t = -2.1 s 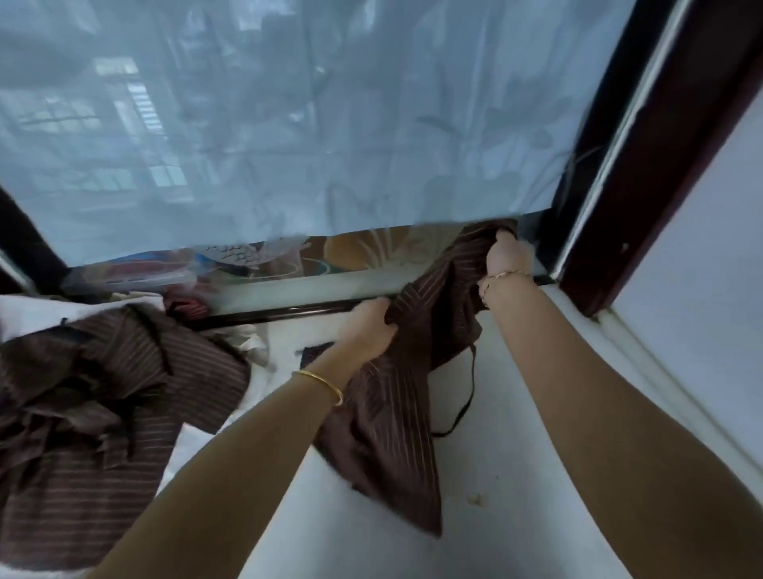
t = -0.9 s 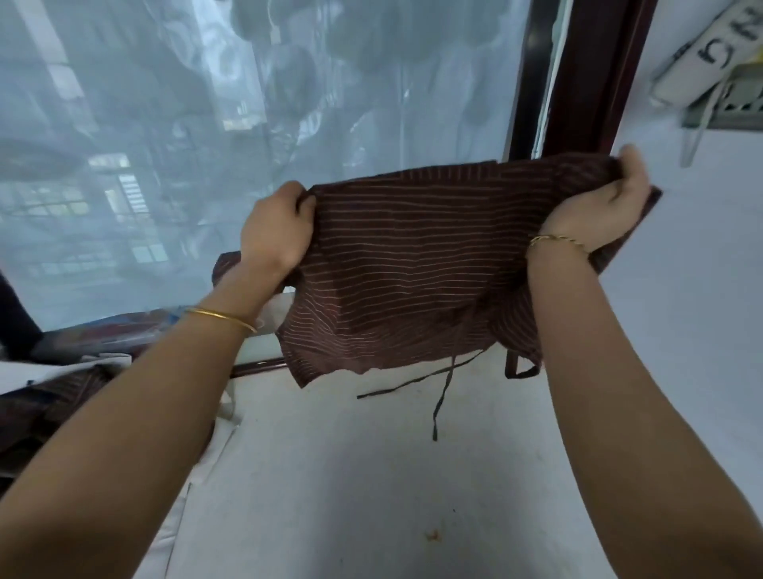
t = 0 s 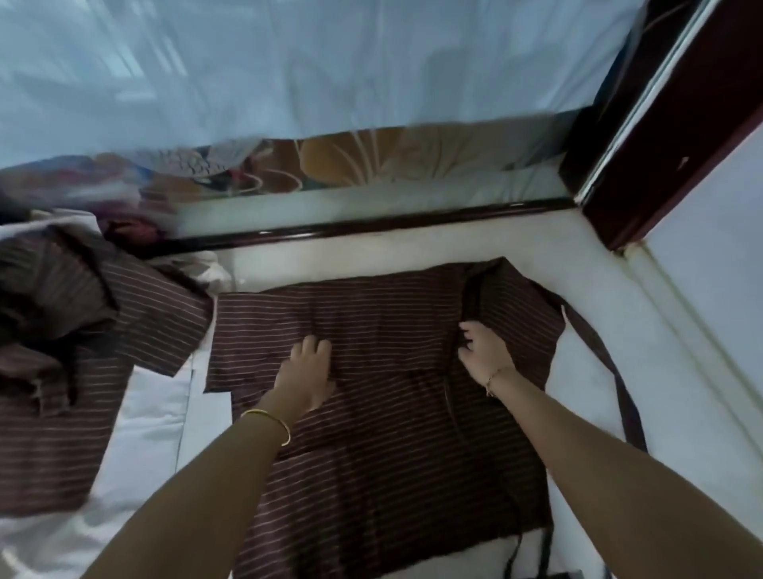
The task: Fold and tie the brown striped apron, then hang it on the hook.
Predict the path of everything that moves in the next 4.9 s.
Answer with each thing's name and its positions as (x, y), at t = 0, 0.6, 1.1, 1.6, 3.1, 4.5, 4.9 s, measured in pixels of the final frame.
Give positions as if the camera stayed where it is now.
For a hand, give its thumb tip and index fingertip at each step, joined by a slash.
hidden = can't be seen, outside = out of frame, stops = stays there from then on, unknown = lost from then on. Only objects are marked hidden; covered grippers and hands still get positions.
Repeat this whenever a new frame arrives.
brown striped apron: (387, 412) (406, 429) (391, 384) (395, 385) (413, 369) (401, 361) (396, 348)
left hand: (335, 384)/(327, 346) (324, 337)/(336, 330) (292, 233)/(311, 205) (416, 449)/(407, 420) (403, 465)/(404, 402) (306, 305)/(310, 306) (294, 279)/(293, 281)
right hand: (460, 347)/(461, 323) (429, 353)/(447, 375) (484, 181)/(472, 191) (520, 383)/(546, 362) (491, 421)/(479, 408) (414, 314)/(416, 303) (420, 287)/(427, 293)

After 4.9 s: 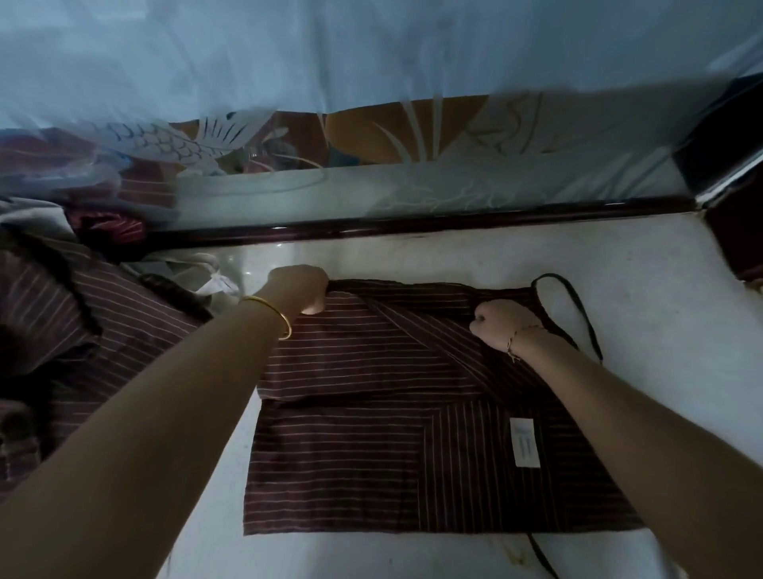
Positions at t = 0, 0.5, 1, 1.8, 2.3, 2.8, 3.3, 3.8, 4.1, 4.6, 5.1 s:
brown striped apron: (441, 400) (447, 416) (436, 465) (442, 478) (440, 460) (441, 454) (444, 445) (448, 445) (445, 444) (443, 443) (439, 442)
left hand: (315, 298)/(314, 297) (317, 318)/(319, 309) (407, 385)/(422, 343) (422, 422)/(431, 354) (422, 423)/(433, 354) (451, 350)/(441, 329) (433, 349)/(445, 330) (461, 322)/(472, 325) (448, 330)/(439, 323) (341, 340)/(333, 339) (302, 339)/(296, 343)
right hand: (476, 318)/(486, 331) (444, 364)/(457, 347) (532, 369)/(519, 372) (517, 399)/(513, 424) (570, 261)/(595, 249) (557, 350)/(560, 333) (598, 235)/(593, 196) (486, 322)/(486, 354) (519, 315)/(524, 308) (501, 320)/(497, 302) (389, 324)/(400, 324)

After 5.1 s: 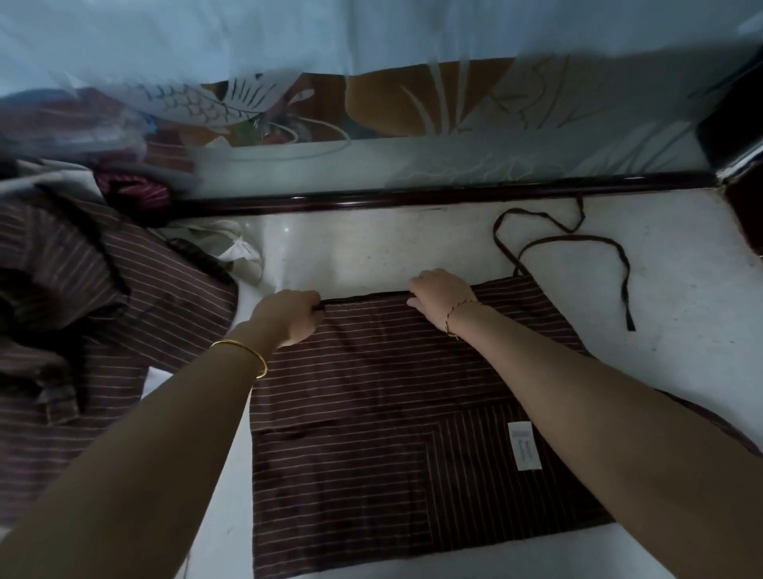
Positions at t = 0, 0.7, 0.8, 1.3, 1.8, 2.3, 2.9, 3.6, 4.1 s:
brown striped apron: (453, 406) (448, 397) (449, 398) (451, 404) (456, 412) (454, 395) (479, 398) (497, 402) (505, 411)
left hand: (321, 305)/(314, 309) (272, 304)/(283, 284) (271, 307)/(282, 289) (388, 362)/(383, 345) (334, 334)/(315, 298) (572, 410)/(580, 386) (588, 465)/(608, 376) (633, 404)/(653, 380) (668, 412)/(649, 392)
right hand: (406, 292)/(416, 293) (421, 284)/(428, 285) (425, 284)/(429, 284) (413, 327)/(417, 318) (416, 356)/(421, 319) (662, 465)/(686, 434) (762, 495)/(758, 471) (725, 459)/(722, 413) (690, 418)/(679, 388)

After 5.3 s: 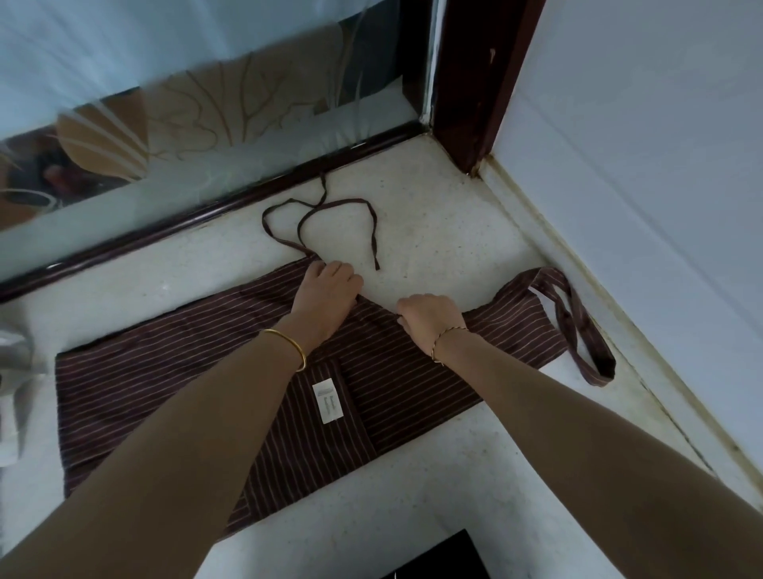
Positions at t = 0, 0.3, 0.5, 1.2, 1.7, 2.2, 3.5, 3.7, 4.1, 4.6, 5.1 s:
brown striped apron: (292, 382) (291, 375) (292, 376) (295, 371) (295, 370) (295, 368) (299, 345) (295, 344) (296, 339) (302, 348) (295, 345)
left hand: (352, 292)/(356, 281) (349, 278)/(338, 283) (327, 278)/(325, 282) (334, 278)/(333, 275) (333, 281)/(332, 275) (312, 268)/(315, 270) (472, 361)/(501, 298) (483, 347)/(494, 302) (470, 297)/(462, 290) (447, 286)/(451, 313) (385, 340)/(382, 361)
right hand: (401, 308)/(403, 311) (405, 303)/(410, 306) (402, 303)/(414, 306) (394, 315)/(402, 302) (381, 319)/(392, 314) (424, 308)/(439, 305) (590, 286)/(583, 281) (511, 302)/(505, 291) (469, 316)/(458, 311) (514, 300)/(515, 268) (513, 304)/(520, 276)

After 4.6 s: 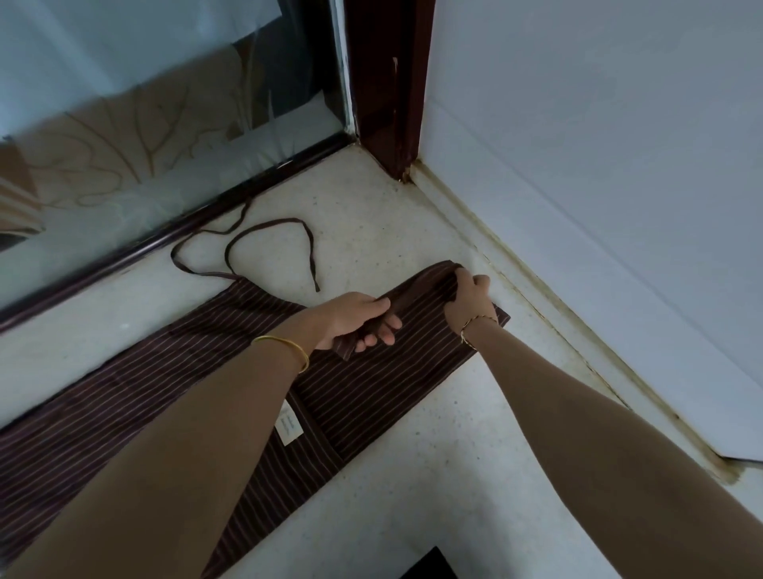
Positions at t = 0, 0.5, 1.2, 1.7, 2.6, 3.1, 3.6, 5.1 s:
brown striped apron: (244, 388) (238, 385) (228, 426) (232, 421) (233, 412) (246, 436) (235, 399) (212, 352)
left hand: (387, 301)/(396, 327) (334, 364)/(332, 387) (292, 521)/(275, 484) (277, 506)/(288, 474) (167, 554)/(192, 499) (79, 550)/(92, 509) (53, 480)/(68, 479) (52, 405)/(57, 386)
right hand: (457, 303)/(456, 270) (458, 307)/(462, 277) (329, 435)/(313, 417) (315, 453)/(323, 371) (351, 377)/(335, 366) (334, 338)/(338, 352) (280, 318)/(290, 324) (268, 285)/(254, 286)

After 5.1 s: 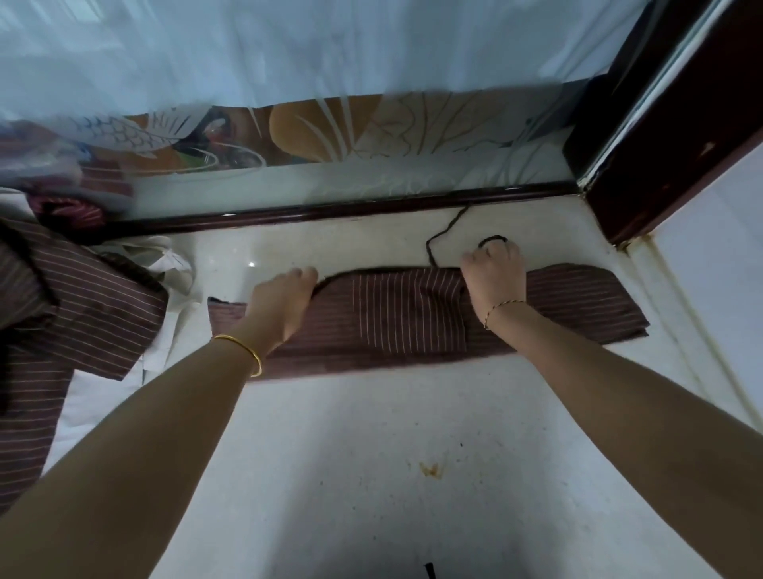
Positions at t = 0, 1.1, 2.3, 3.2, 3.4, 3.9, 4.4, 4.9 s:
brown striped apron: (423, 316) (401, 340) (402, 329) (400, 333) (368, 341) (352, 344) (348, 345) (347, 348)
left hand: (298, 296)/(306, 284) (427, 370)/(459, 350) (495, 311)/(475, 275) (486, 316)/(483, 291) (458, 292)/(461, 297) (424, 303)/(423, 306) (417, 302)/(414, 298) (429, 339)/(432, 314)
right hand: (492, 284)/(480, 280) (518, 418)/(511, 412) (586, 290)/(609, 276) (591, 286)/(589, 284) (514, 292)/(516, 273) (421, 330)/(423, 317) (482, 325)/(476, 298) (442, 352)/(473, 297)

